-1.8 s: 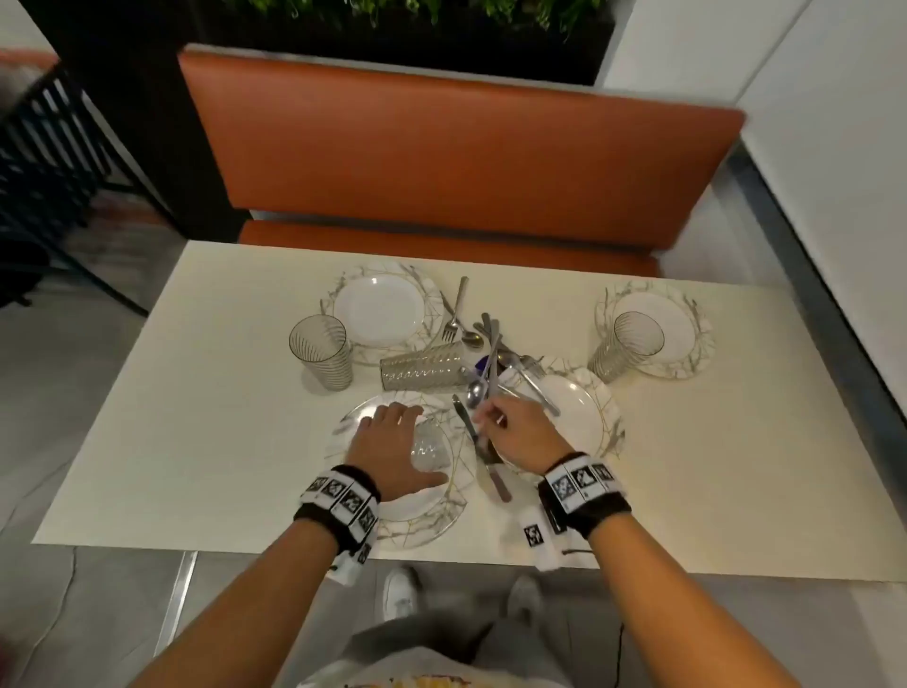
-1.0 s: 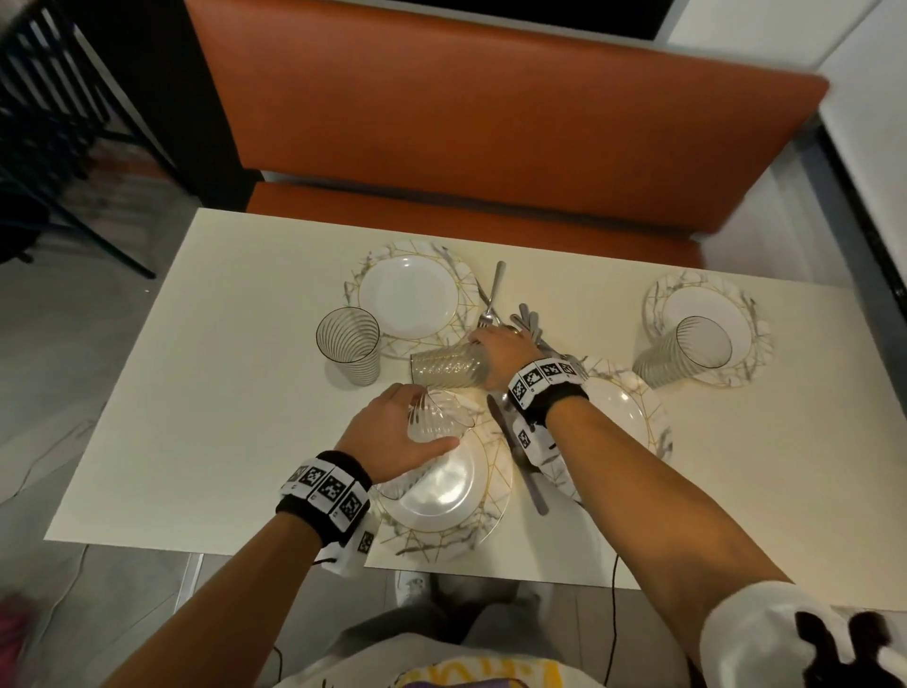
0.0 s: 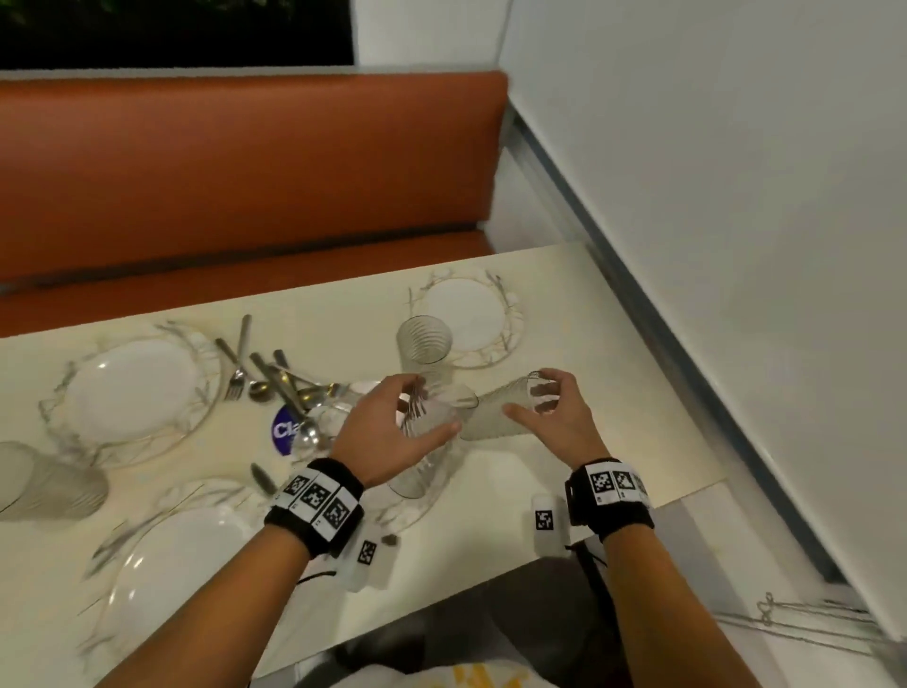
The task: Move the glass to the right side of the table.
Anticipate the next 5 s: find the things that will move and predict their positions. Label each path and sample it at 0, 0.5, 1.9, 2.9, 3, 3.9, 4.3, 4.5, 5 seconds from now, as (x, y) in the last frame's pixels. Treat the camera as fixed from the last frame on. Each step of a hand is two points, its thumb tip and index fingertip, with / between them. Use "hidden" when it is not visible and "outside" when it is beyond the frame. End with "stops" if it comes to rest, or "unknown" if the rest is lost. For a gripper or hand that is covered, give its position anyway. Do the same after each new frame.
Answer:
ribbed clear glass: (429, 437) (535, 360) (560, 284) stops
ribbed clear glass: (507, 406) (597, 354) (605, 273) stops
ribbed clear glass: (45, 482) (45, 482) (45, 482) (45, 482) (45, 482) (46, 455) (280, 357) (400, 344) (552, 346)
ribbed clear glass: (425, 349) (425, 349) (425, 349) (420, 346) (411, 345) (192, 400) (356, 369) (460, 356) (608, 357)
left hand: (458, 424)/(425, 379) (554, 383)/(519, 343) (578, 308)/(538, 281) (368, 428)/(374, 423) (324, 430)/(331, 424) (66, 481)/outside (304, 378)/(239, 328) (424, 367)/(381, 326) (578, 369)/(544, 323)
right hand: (506, 405)/(538, 373) (574, 371)/(607, 328) (585, 295)/(608, 280) (399, 378)/(420, 312) (399, 371)/(403, 317) (175, 427)/(168, 360) (339, 384)/(355, 327) (445, 369)/(468, 317) (592, 364)/(627, 331)

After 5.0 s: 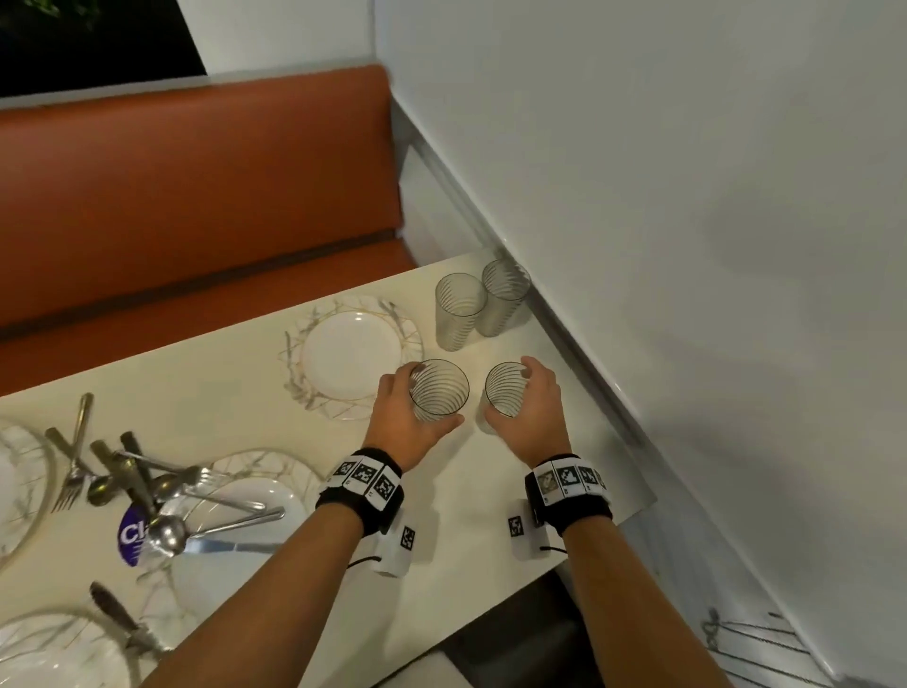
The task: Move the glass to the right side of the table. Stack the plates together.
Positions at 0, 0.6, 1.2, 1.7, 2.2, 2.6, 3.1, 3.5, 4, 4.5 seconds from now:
ribbed clear glass: (438, 392) (460, 386) (477, 351) stops
ribbed clear glass: (505, 393) (523, 378) (533, 338) stops
white marble-rimmed plate: (351, 355) (351, 355) (351, 355) (351, 355) (353, 354) (342, 363) (158, 465) outside outside outside
steel table knife: (234, 546) (234, 546) (234, 546) (234, 546) (234, 546) (234, 546) (234, 546) (234, 546) (199, 522) (176, 490)
steel spoon: (210, 528) (210, 528) (210, 528) (210, 528) hidden hidden hidden hidden (194, 532) (144, 513)
left hand: (463, 419)/(423, 368) (477, 414)/(441, 390) (497, 382)/(452, 353) (388, 421)/(388, 416) (242, 459)/(248, 448) (195, 471)/(203, 456) (22, 479)/(80, 466) outside outside outside
right hand: (483, 407)/(522, 362) (499, 399)/(538, 372) (507, 365)/(540, 342) (465, 426)/(461, 417) (388, 372)/(415, 376) (392, 376)/(401, 364) (254, 421)/(246, 404) (208, 501)/(202, 490) (211, 538)/(218, 512) (197, 497)/(189, 497)

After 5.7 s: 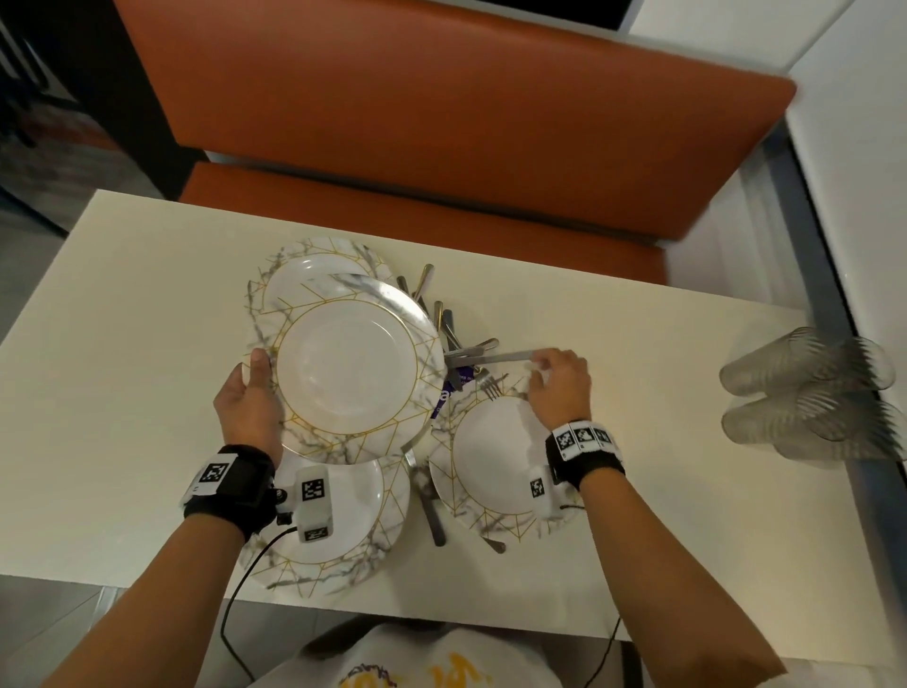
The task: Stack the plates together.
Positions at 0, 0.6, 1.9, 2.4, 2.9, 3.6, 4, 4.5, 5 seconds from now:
white marble-rimmed plate: (347, 367) (378, 382) (448, 424) (345, 375) (192, 351) (210, 342) (309, 370) (394, 418) (292, 420)
white marble-rimmed plate: (505, 454) (522, 461) (454, 406) (359, 365) (215, 351) (229, 341) (324, 363) (402, 403) (306, 405)
white marble-rimmed plate: (319, 288) (319, 288) (319, 288) (319, 288) (332, 300) (394, 276) (453, 342) (409, 386) (317, 389)
left hand: (264, 353)/(275, 354) (301, 359)/(297, 357) (363, 364)/(363, 364) (287, 344)/(262, 328) (119, 332)/(95, 322) (138, 322)/(126, 312) (253, 329)/(250, 312) (302, 366)/(315, 362) (243, 399)/(193, 370)
right hand: (536, 376)/(532, 361) (579, 442)/(591, 422) (541, 407)/(545, 388) (435, 355)/(441, 337) (380, 304)/(398, 296) (452, 243)/(449, 241) (525, 297)/(513, 294) (500, 385)/(494, 367) (410, 373)/(401, 357)

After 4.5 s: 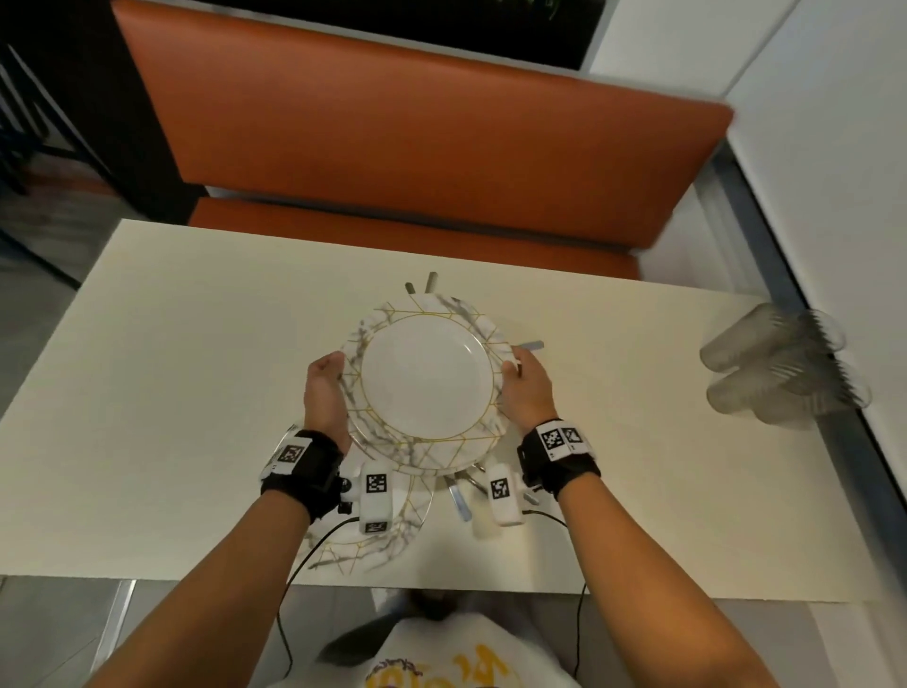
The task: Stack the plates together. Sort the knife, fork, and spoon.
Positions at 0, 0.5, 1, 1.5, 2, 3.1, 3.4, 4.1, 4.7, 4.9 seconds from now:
white marble-rimmed plate: (427, 389) (340, 394) (207, 437) (245, 378) (383, 382) (661, 476) (706, 487) (758, 496) stops
white marble-rimmed plate: (427, 384) (340, 391) (206, 434) (244, 376) (384, 381) (663, 475) (708, 485) (760, 495) stops
white marble-rimmed plate: (427, 376) (340, 385) (210, 429) (248, 373) (385, 378) (665, 474) (710, 484) (761, 494) stops
white marble-rimmed plate: (361, 496) (361, 496) (356, 484) (420, 413) (437, 389) (664, 472) (709, 483) (762, 493) stops
left hand: (340, 351)/(345, 353) (288, 382)/(239, 361) (149, 439)/(86, 420) (194, 369)/(145, 335) (329, 364)/(312, 330) (631, 439)/(602, 421) (680, 450)/(652, 427) (718, 455)/(688, 431) (526, 428)/(533, 426) (455, 428)/(463, 426)
right hand: (512, 364)/(504, 350) (432, 356)/(422, 344) (377, 424)/(381, 399) (442, 336)/(431, 331) (505, 354)/(497, 344) (720, 484)/(737, 473) (766, 503)/(781, 491) (816, 510)/(837, 495) (605, 454)/(593, 443) (529, 452)/(516, 446)

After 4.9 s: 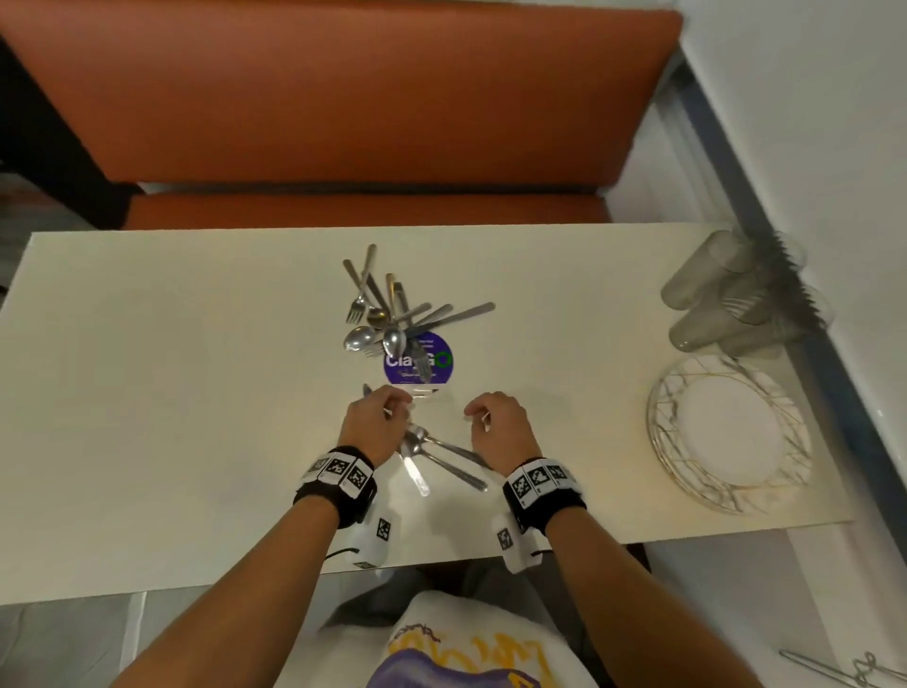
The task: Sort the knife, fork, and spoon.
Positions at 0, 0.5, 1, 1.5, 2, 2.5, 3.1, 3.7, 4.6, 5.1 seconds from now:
steel table knife: (401, 447) (401, 447) (364, 411) (359, 406) (359, 404) (373, 346) (356, 332) (357, 328) (358, 352) (350, 346)
steel table knife: (452, 318) (452, 318) (452, 318) (452, 318) (452, 318) (452, 318) (432, 324) (449, 317) (372, 340) (362, 342)
steel spoon: (442, 462) (399, 433) (423, 482) stops
steel fork: (448, 447) (407, 430) (437, 428) (449, 436) (461, 444) (473, 452) stops
left hand: (400, 406)/(409, 402) (377, 404)/(354, 402) (372, 398)/(352, 396) (355, 412)/(361, 393) (357, 404)/(359, 398) (367, 359)/(383, 366) (349, 352)/(368, 353) (353, 351)/(370, 350) (356, 362)/(375, 357) (350, 357)/(371, 356)
right hand: (480, 420)/(466, 415) (388, 445)/(397, 420) (429, 431)/(430, 415) (403, 405)/(400, 395) (377, 392)/(378, 383) (391, 308)/(390, 308) (447, 321)/(442, 317) (482, 326)/(479, 325) (372, 334)/(378, 330) (408, 297)/(402, 305)

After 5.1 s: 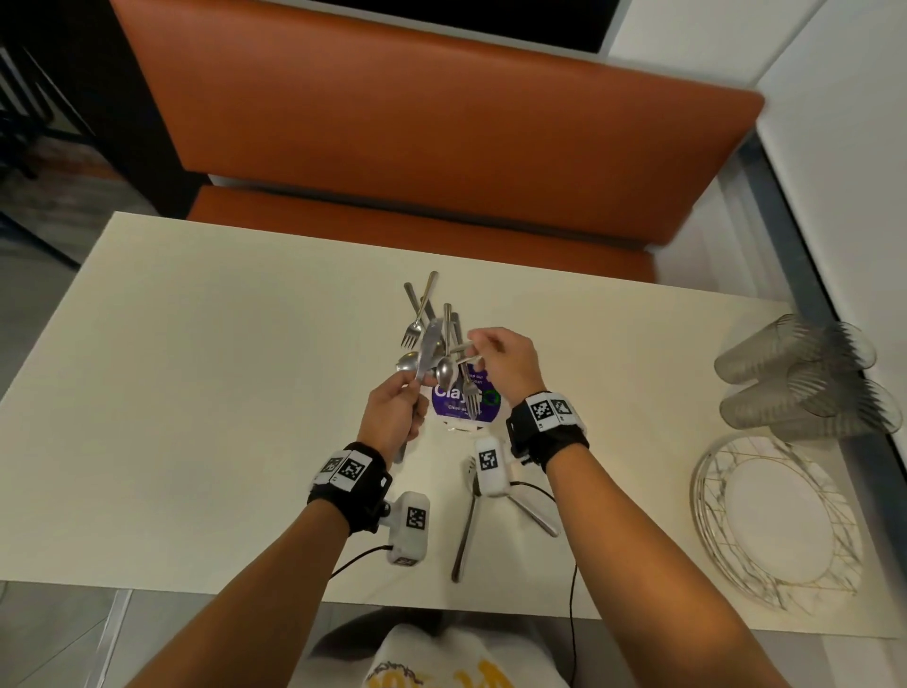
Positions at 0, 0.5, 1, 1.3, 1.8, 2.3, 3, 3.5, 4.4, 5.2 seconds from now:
steel table knife: (418, 376) (383, 373) (378, 367) (375, 372) (373, 374) (377, 377) (379, 376) (389, 377) (462, 380) (451, 387)
steel table knife: (425, 372) (387, 360) (380, 353) (375, 358) (372, 359) (376, 364) (380, 365) (391, 371) (472, 382) (451, 382)
steel table knife: (458, 340) (458, 340) (419, 357) (426, 375) (428, 376) (435, 376) (438, 364) (459, 372) (479, 376) (455, 386)
steel table knife: hidden (447, 326) (398, 338) (408, 357) stops
steel fork: (421, 309) (421, 309) (388, 309) (370, 308) stops
steel spoon: (418, 311) (418, 311) (394, 306) (383, 307) stops
steel spoon: (435, 356) (435, 356) (394, 353) (389, 346) stops
steel spoon: (446, 350) (446, 350) (415, 343) (404, 340) stops
steel fork: (468, 380) (444, 377) (414, 372) (408, 371) (408, 371) (408, 371) (408, 371) (408, 371) hidden hidden
steel fork: (464, 361) (464, 361) (431, 347) (416, 340) stops
left hand: (411, 386)/(433, 388) (377, 389)/(396, 387) (371, 383)/(390, 381) (368, 385)/(387, 383) (367, 387)/(387, 384) (370, 391)/(389, 388) (372, 388)/(390, 387) (381, 387)/(400, 388) (455, 386)/(471, 396) (441, 387)/(466, 402)
right hand: (477, 335)/(469, 341) (453, 386)/(464, 376) (424, 385)/(420, 389) (455, 381)/(447, 376) (446, 393)/(447, 387) (455, 395)/(457, 382) (459, 392)/(464, 387) (483, 390)/(484, 379) (490, 335)/(498, 350) (481, 341)/(474, 336)

